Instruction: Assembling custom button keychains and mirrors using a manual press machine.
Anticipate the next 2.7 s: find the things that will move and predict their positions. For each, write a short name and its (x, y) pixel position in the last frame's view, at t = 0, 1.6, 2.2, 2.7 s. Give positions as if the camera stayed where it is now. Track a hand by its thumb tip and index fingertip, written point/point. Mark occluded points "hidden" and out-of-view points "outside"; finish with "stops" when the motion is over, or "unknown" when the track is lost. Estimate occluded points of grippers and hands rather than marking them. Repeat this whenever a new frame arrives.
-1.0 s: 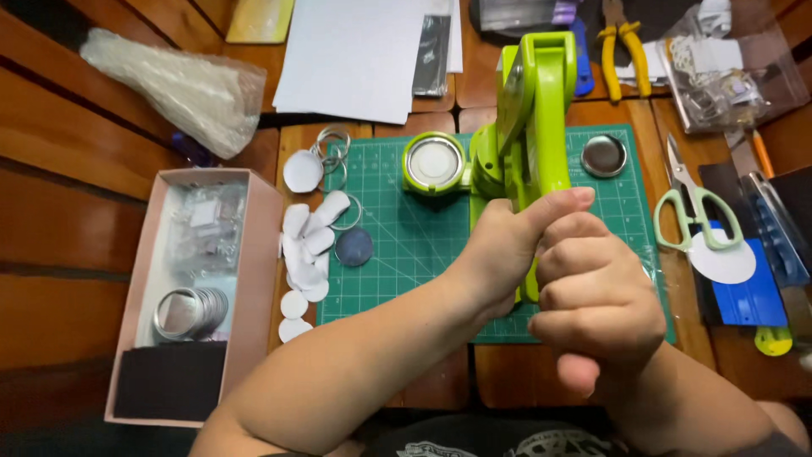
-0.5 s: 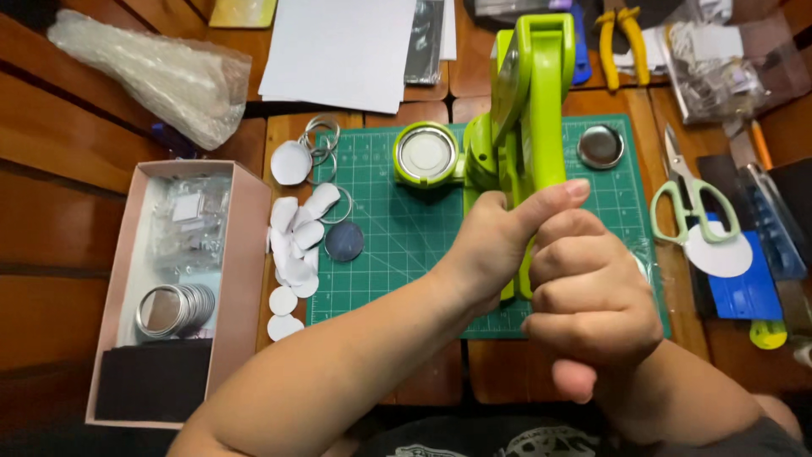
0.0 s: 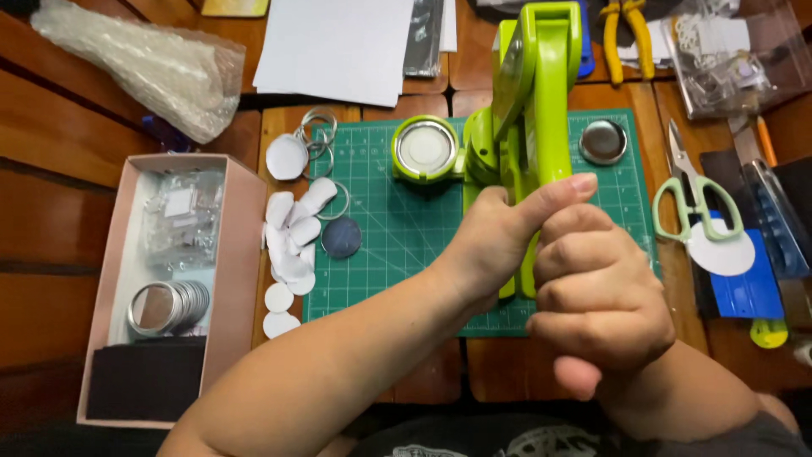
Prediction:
green button press lever handle: (552, 152) (626, 22) (607, 30) (607, 30)
green rotating die holder with round molds: (425, 147) (425, 147) (443, 151) (492, 149)
left hand: (589, 184)/(575, 209) (471, 192)/(470, 188) (401, 139)/(410, 147) (459, 144)/(471, 141)
right hand: (578, 386)/(538, 334) outside (650, 191)/(610, 199) (665, 199)/(628, 204)

